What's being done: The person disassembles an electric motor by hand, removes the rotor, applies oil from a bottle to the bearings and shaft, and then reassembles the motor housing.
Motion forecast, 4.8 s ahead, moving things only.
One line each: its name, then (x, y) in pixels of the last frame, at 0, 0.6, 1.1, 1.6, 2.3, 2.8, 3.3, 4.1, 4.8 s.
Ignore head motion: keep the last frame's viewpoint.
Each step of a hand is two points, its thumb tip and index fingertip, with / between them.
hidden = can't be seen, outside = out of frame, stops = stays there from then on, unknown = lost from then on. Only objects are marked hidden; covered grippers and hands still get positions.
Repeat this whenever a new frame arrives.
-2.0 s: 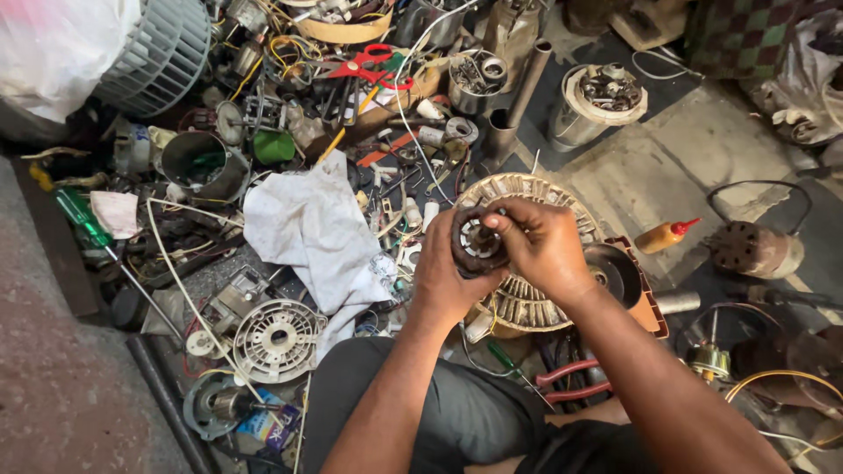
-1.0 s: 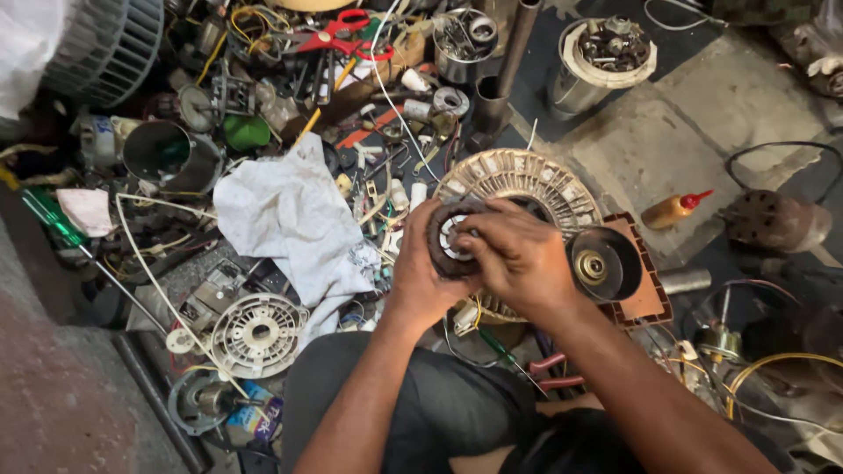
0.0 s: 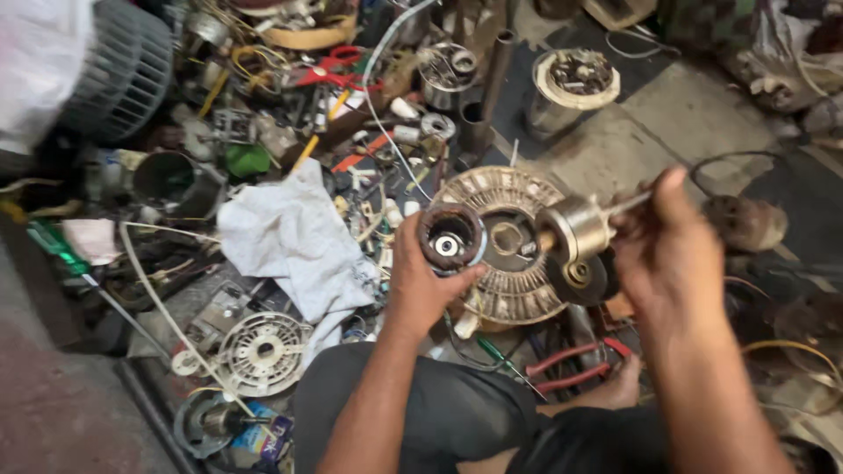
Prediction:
metal motor rotor with shaft: (574, 228) (583, 272) (610, 303) (627, 329) (608, 335) (530, 340) (538, 352) (495, 324) (499, 339)
left hand: (482, 275)/(419, 214) (550, 310)/(537, 274) (578, 332)/(566, 310) (586, 359)/(581, 337) (501, 335)/(510, 332) (490, 311)/(494, 306) (500, 322)/(507, 318) (470, 289)/(477, 286) (498, 288)/(503, 291)
right hand: (680, 166)/(653, 177) (691, 241)/(660, 247) (726, 268)/(693, 274) (755, 292)/(720, 299) (746, 310)/(715, 319) (593, 377)/(590, 352) (582, 374)/(576, 350) (655, 179)/(655, 187) (617, 167)/(611, 161)

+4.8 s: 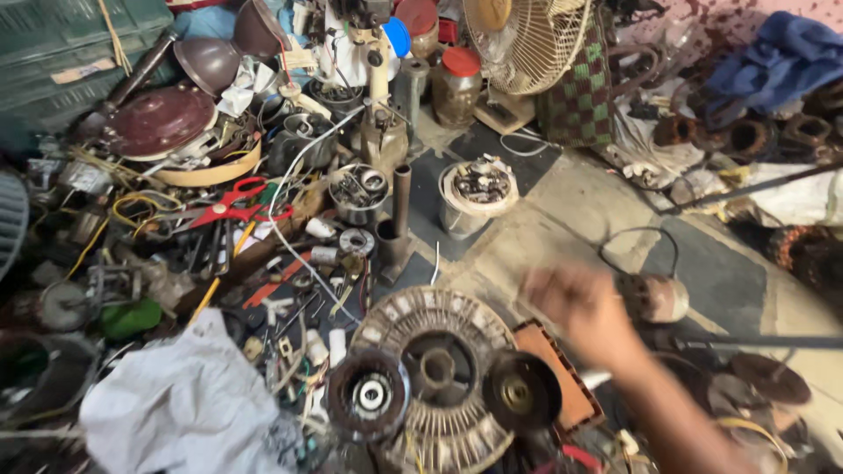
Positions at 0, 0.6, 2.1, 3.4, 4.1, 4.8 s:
metal motor rotor with shaft: outside outside outside (360, 396) (338, 409) (334, 417)
round motor stator housing with copper windings: (367, 394) (367, 394) (367, 394) (359, 409) stops
left hand: (442, 421)/(449, 421) outside outside (377, 469)/(302, 377) stops
right hand: (537, 294)/(529, 285) outside outside (406, 354)/(403, 354) (353, 384)/(360, 380) (340, 398)/(349, 388)

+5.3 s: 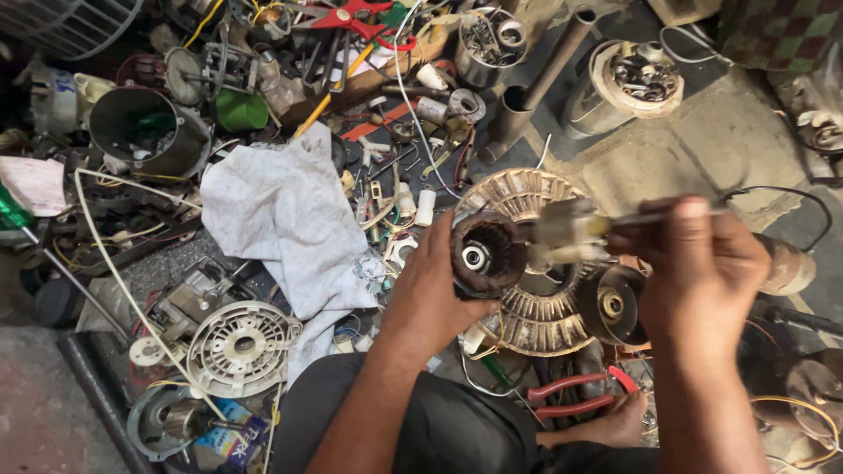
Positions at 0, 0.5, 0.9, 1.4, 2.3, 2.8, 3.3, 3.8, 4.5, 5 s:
metal motor rotor with shaft: (569, 232) (623, 277) (541, 364) (403, 180) (426, 185) (482, 211) (484, 207) (482, 208) (425, 175) (385, 166)
oil bottle with red nozzle: (686, 246) (686, 246) (686, 246) (686, 246) (748, 173) (584, 82) (580, 76) (577, 74) (589, 161) (584, 163)
left hand: (495, 311)/(447, 211) (495, 318)/(434, 209) (580, 418)/(523, 333) (371, 153)/(383, 149) (392, 150)/(410, 138) (456, 171)/(484, 162) (452, 168)/(484, 163) (449, 167)/(484, 167) (372, 144)/(414, 141) (324, 150)/(370, 131)
right hand: (675, 208)/(643, 214) (718, 277)/(677, 274) (622, 355)/(582, 351) (700, 377)/(700, 361) (721, 176)/(748, 166) (594, 113)/(585, 52) (591, 96)/(568, 44) (602, 97)/(570, 37) (566, 181)/(594, 155) (595, 331)/(597, 320)

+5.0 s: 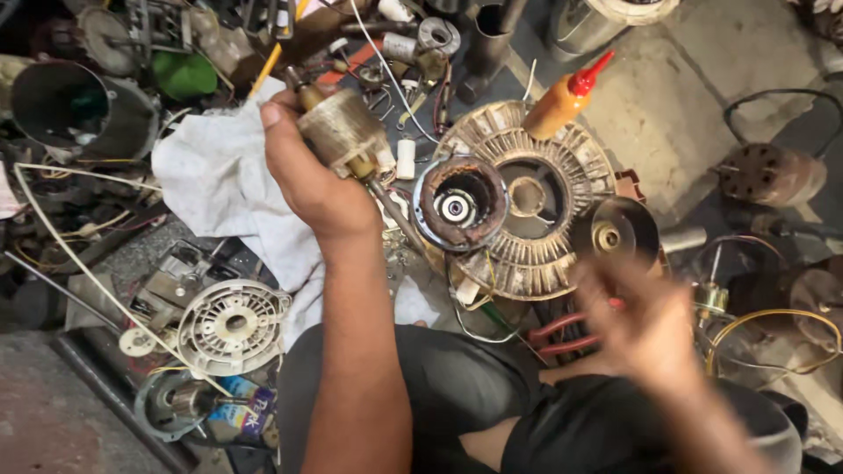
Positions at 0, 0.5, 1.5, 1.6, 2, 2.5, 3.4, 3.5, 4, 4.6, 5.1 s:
metal motor rotor with shaft: (342, 130) (352, 144) (360, 143) (359, 142) (359, 140) (362, 140) (365, 140) (366, 139) (375, 147) (360, 144) (362, 141)
small green-handled screwdriver: (502, 320) (498, 334) (510, 195) (510, 196) (513, 194) (520, 191) (549, 189) (685, 182) (532, 370) (519, 198) (516, 196)
left hand: (270, 120)/(321, 92) (275, 125)/(332, 105) (283, 130)/(336, 104) (282, 127)/(340, 106) (281, 126)/(338, 104) (286, 127)/(340, 106) (289, 124)/(348, 104) (290, 125)/(347, 105) (312, 128)/(359, 111) (286, 132)/(338, 108) (289, 126)/(346, 106)
right hand: (585, 281)/(586, 270) (513, 346)/(519, 337) (496, 209)/(504, 182) (494, 211)/(502, 184) (496, 210)/(503, 184) (498, 207)/(509, 181) (523, 200)/(533, 181) (629, 199)/(663, 181) (529, 383)/(533, 346) (498, 209)/(506, 182) (493, 209)/(502, 184)

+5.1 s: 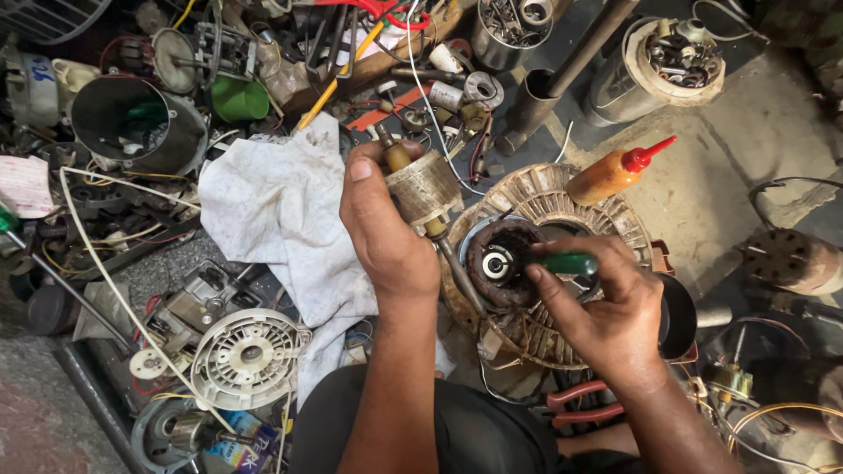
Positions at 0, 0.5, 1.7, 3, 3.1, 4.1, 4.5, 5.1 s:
metal motor rotor with shaft: (421, 190) (423, 189) (399, 176) (412, 183) (412, 182) (562, 210) (617, 247) (521, 254)
small green-handled screwdriver: (565, 263) (567, 262) (607, 270) (556, 258) (557, 258) (647, 330) (726, 308) (608, 252)
left hand: (355, 166)/(409, 152) (355, 169)/(408, 154) (325, 163)/(381, 141) (337, 162)/(397, 148) (338, 163)/(398, 147) (538, 240)/(541, 177) (539, 292)/(482, 175) (514, 330)/(463, 188)
right hand: (535, 270)/(548, 247) (537, 270)/(551, 247) (565, 266)/(587, 247) (518, 267)/(536, 247) (520, 266)/(537, 246) (653, 288)/(596, 291) (777, 254)/(723, 260) (559, 236)/(563, 236)

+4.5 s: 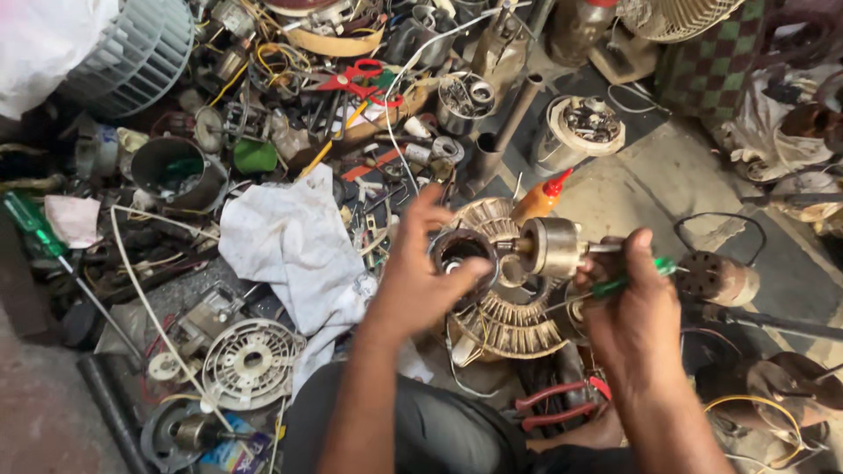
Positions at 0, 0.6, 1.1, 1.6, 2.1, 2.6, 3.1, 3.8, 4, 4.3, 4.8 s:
metal motor rotor with shaft: (551, 248) (465, 250) (463, 250) (459, 250) (458, 252) (456, 260) (467, 265) (468, 264) (468, 263) (477, 272) (477, 272)
round motor stator housing with copper windings: (462, 261) (467, 262) (467, 263) (465, 262) (465, 263) (462, 266) (466, 267) (467, 266) (467, 265) (473, 275) (473, 275)
small green-handled screwdriver: (624, 279) (526, 239) (510, 239) (507, 241) (497, 251) (489, 254) (495, 247) (485, 249) (490, 242) (526, 403) (519, 428)
left hand: (483, 274)/(435, 191) (473, 316)/(426, 206) (473, 315)/(429, 206) (473, 314)/(427, 206) (475, 315)/(430, 206) (476, 314)/(433, 212) (480, 307)/(438, 214) (482, 307)/(432, 215) (481, 303)/(431, 216) (426, 229)/(427, 225) (448, 232)/(428, 220)
right hand: (649, 234)/(616, 243) (492, 229)/(498, 232) (482, 238)/(492, 236) (478, 242)/(486, 237) (473, 248)/(478, 239) (468, 249)/(476, 246) (475, 248)/(491, 231) (501, 249)/(493, 240) (482, 250)/(504, 237) (500, 395)/(526, 391) (556, 313)/(576, 268)

